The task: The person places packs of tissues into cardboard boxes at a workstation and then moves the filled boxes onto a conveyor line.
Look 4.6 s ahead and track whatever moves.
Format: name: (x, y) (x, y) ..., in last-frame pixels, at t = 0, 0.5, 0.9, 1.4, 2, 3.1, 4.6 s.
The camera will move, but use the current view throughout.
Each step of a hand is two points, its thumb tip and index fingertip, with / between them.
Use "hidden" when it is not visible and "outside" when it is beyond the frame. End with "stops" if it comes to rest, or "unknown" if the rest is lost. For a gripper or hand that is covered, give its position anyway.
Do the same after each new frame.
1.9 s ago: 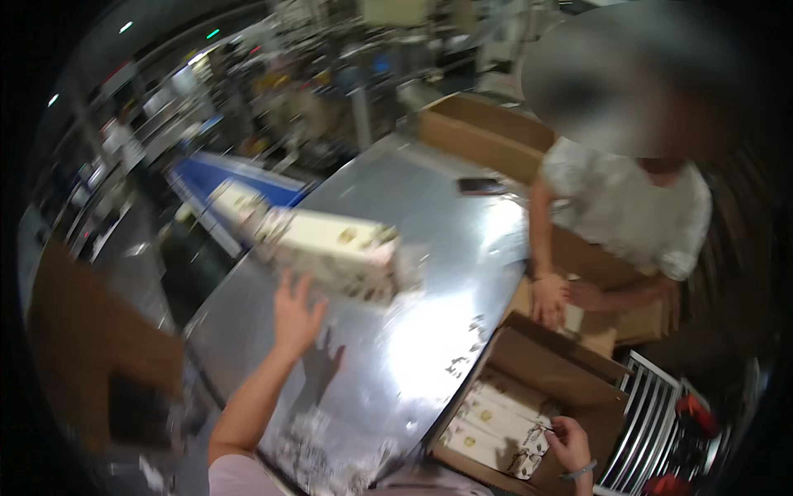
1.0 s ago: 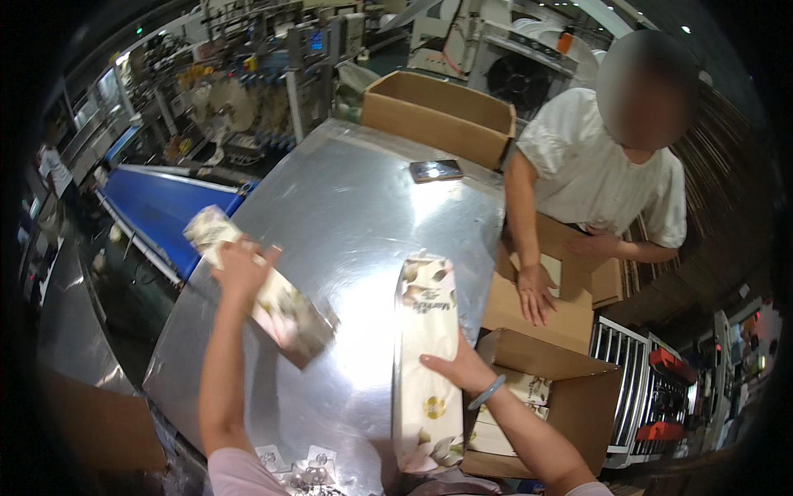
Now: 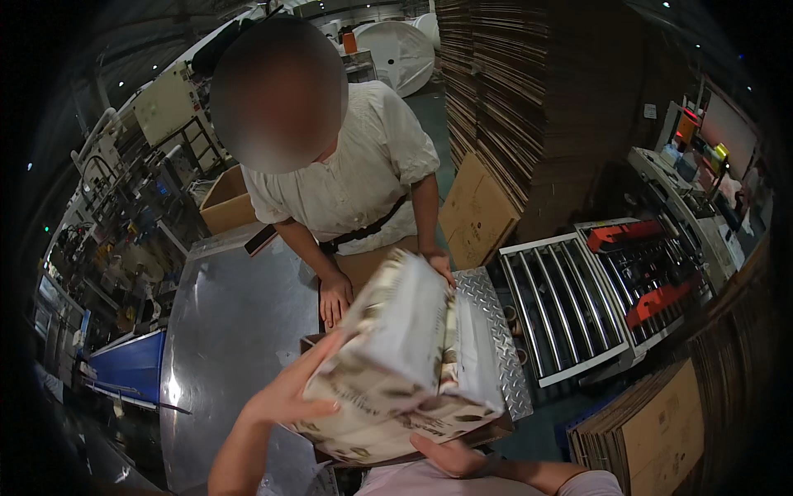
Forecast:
floral tissue pack: (440, 397) (407, 428) stops
floral tissue pack: (378, 341) (406, 391) stops
floral tissue pack: hidden hidden hidden hidden hidden (122, 377) (351, 385)
left hand: (339, 411)/(334, 339) (414, 389)/(409, 373) (415, 402)/(398, 381) (425, 398)/(403, 387) (421, 403)/(400, 390) (377, 357)/(367, 340) (290, 424)/(289, 418)
right hand: (408, 441)/(397, 420) (408, 395)/(400, 395) (411, 451)/(383, 434) unknown

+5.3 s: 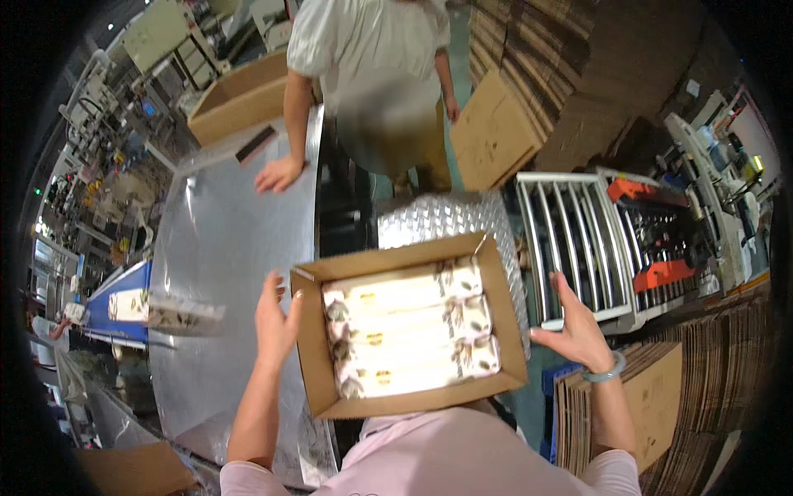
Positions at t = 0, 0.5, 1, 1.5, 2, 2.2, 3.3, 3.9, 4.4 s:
brown cardboard box: (406, 325) (401, 316) (410, 329) (453, 314) (556, 254) (598, 224) (676, 225) (676, 225) hidden
brown cardboard box: hidden hidden (643, 414) (643, 414) (643, 414) (643, 414) (633, 398) (667, 383) (478, 326)
left hand: (299, 293)/(279, 273) (364, 277)/(363, 258) (347, 324)/(336, 301) (346, 342)/(313, 353) (467, 303)/(443, 301) (541, 240)/(518, 226) (485, 294)/(476, 295) (456, 360)/(448, 351) (420, 378)/(411, 334)
right hand: (533, 335)/(560, 271) (445, 317)/(447, 287) (476, 307)/(484, 312) (465, 291)/(464, 298) (577, 219)/(575, 218) (629, 189)/(629, 182) (603, 402)/(607, 415) (638, 421)/(643, 416) (530, 342)/(506, 303)

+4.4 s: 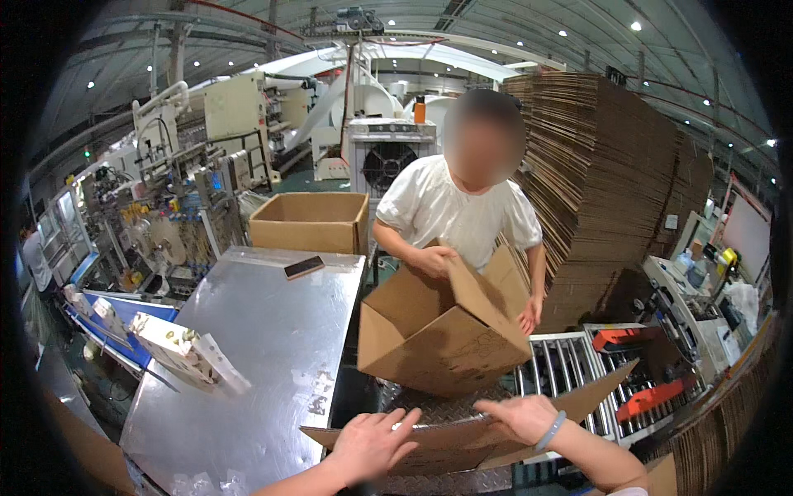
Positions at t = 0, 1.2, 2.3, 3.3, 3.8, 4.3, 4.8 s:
brown cardboard box: (465, 436) (422, 408) (480, 417) (416, 431) (407, 431) (403, 427) (410, 435)
floral tissue pack: hidden hidden hidden (113, 300) (113, 300) (113, 300) (166, 333)
left hand: (419, 446)/(419, 413) (397, 441)/(405, 416) (406, 434)/(374, 426) (247, 495)/(233, 482) outside/(192, 489) (182, 461)/(158, 448) (188, 331)/(182, 332)
right hand: (504, 433)/(487, 404) (428, 473)/(438, 468) (547, 386)/(550, 372) (490, 408)/(487, 393) (482, 410)/(494, 386) (490, 407)/(494, 375) (488, 415)/(496, 382)

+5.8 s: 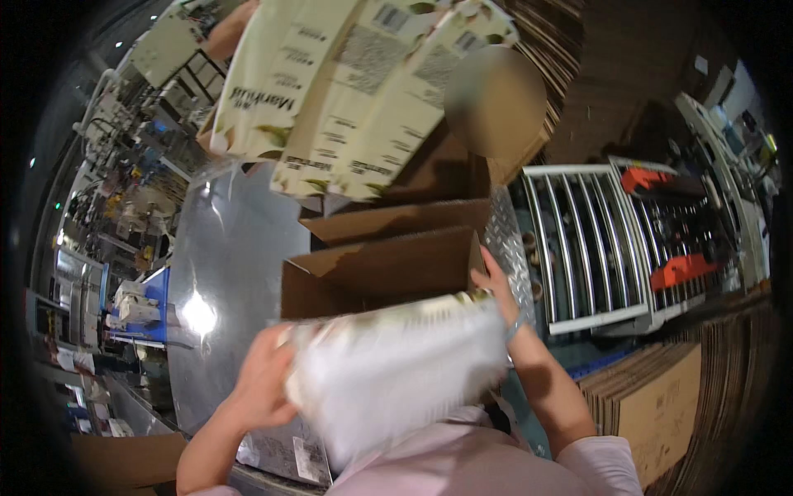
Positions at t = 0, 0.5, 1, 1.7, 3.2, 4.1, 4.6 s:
brown cardboard box: (382, 298) (375, 338) (381, 330) stops
floral tissue pack: (396, 366) (406, 365) (356, 378) (356, 378) (356, 378) (356, 378) hidden
floral tissue pack: (136, 306) (136, 306) (151, 313) (171, 296) (391, 315) (425, 334) hidden
floral tissue pack: hidden hidden (133, 287) (191, 261) (468, 373) (428, 304) hidden
floral tissue pack: hidden hidden (101, 329) (101, 329) (101, 329) (171, 298) (196, 301)
left hand: (310, 383)/(307, 334) (430, 372)/(438, 358) (175, 269)/(163, 269) (191, 267)/(178, 260) (369, 395)/(383, 313) (194, 276)/(181, 270) (262, 348)/(250, 327)
right hand: (473, 272)/(479, 246) (462, 274)/(468, 245) (447, 245)/(462, 207) (228, 265)/(224, 244) (376, 412)/(371, 383) (448, 342)/(459, 331) (274, 313)/(270, 283)

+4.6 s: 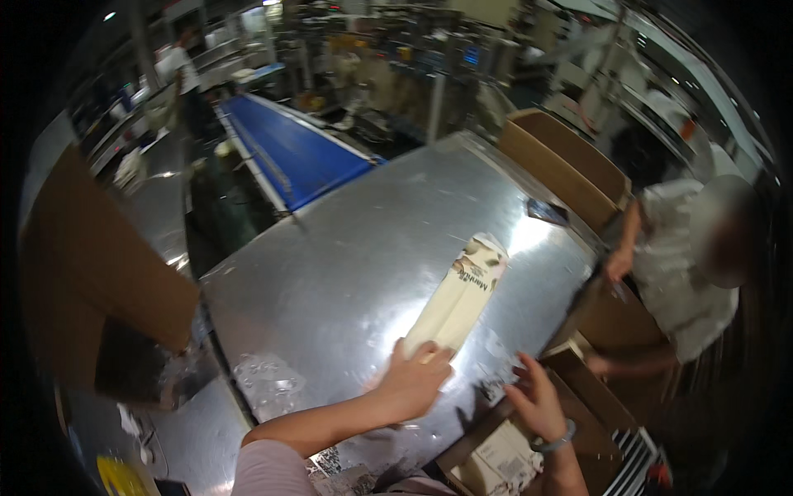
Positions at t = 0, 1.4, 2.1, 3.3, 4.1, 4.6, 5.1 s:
floral tissue pack: (456, 301) (499, 494) (492, 489) hidden hidden (481, 484) (481, 484)
floral tissue pack: hidden hidden hidden hidden hidden (293, 165) (344, 162)
left hand: (437, 386)/(443, 356) (474, 490)/(486, 495) (484, 489)/(488, 480) (486, 476)/(484, 465) (490, 463)/(491, 459) (456, 343)/(456, 323) (390, 181)/(371, 158)
right hand: (509, 393)/(522, 362) (581, 481)/(602, 469) (496, 471)/(497, 457) (480, 458)/(488, 455) (487, 447)/(496, 438) (535, 465)/(535, 453) (563, 471)/(565, 459)

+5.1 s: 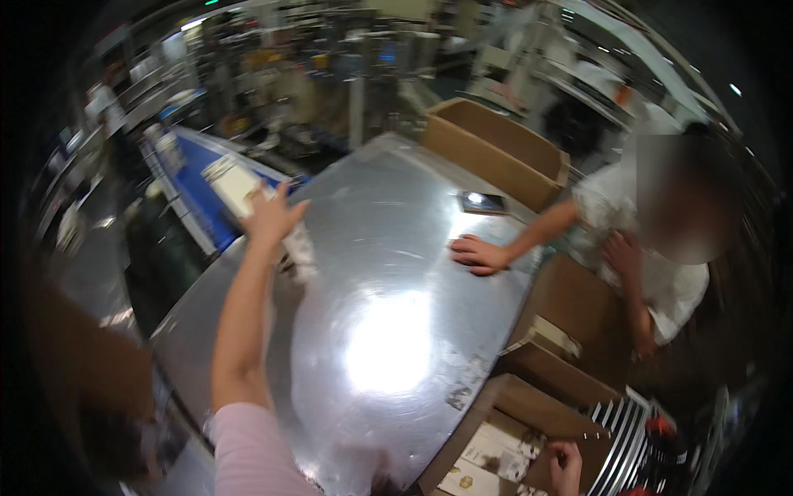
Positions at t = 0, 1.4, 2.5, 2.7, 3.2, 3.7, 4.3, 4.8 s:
brown cardboard box: (514, 446) (514, 446) (514, 446) (514, 446) (514, 446) (514, 446) (501, 444) (493, 449)
floral tissue pack: (248, 198) (609, 484) (498, 457) (502, 458) (502, 458) (502, 458) (502, 458) hidden
floral tissue pack: (169, 151) (169, 151) (277, 257) (325, 288) (535, 393) (537, 431) (533, 418) hidden
left hand: (301, 207)/(279, 185) (512, 478)/(565, 455) (300, 240)/(287, 229) (334, 320)/(335, 297) (465, 432)/(522, 402) (507, 446)/(528, 438) (506, 446)/(498, 428) (458, 438)/(465, 417)
right hand: (553, 456)/(551, 445) (474, 488)/(480, 468) (475, 477)/(505, 440) (482, 482)/(514, 445) (477, 475)/(498, 440) (492, 484)/(499, 459) (521, 480)/(531, 455) (544, 461)/(537, 465)

